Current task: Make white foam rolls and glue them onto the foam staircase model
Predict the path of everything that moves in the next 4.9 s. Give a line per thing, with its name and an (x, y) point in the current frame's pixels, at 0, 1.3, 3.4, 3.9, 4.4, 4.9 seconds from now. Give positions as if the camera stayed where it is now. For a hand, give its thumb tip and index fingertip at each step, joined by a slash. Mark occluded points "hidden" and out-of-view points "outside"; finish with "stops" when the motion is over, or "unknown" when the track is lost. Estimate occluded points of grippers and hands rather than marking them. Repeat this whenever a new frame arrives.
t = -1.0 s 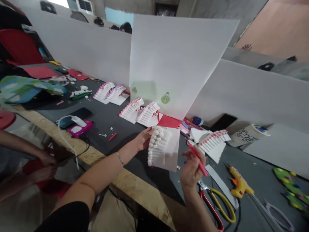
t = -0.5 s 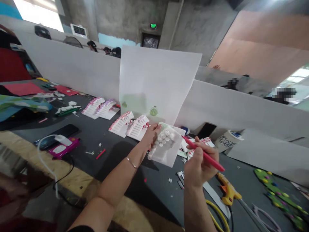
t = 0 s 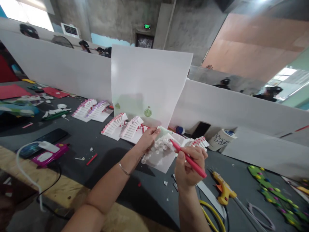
white foam staircase model with rolls: (162, 150) (163, 152) (163, 152) (163, 152) (169, 155) outside
red marker pen: (188, 159) hidden (195, 153) (202, 154) (211, 147) outside
left hand: (163, 129)/(165, 132) (164, 130)/(165, 132) (164, 130)/(165, 132) (165, 131)/(166, 132) (171, 134)/(169, 135) (191, 205)/(186, 201)

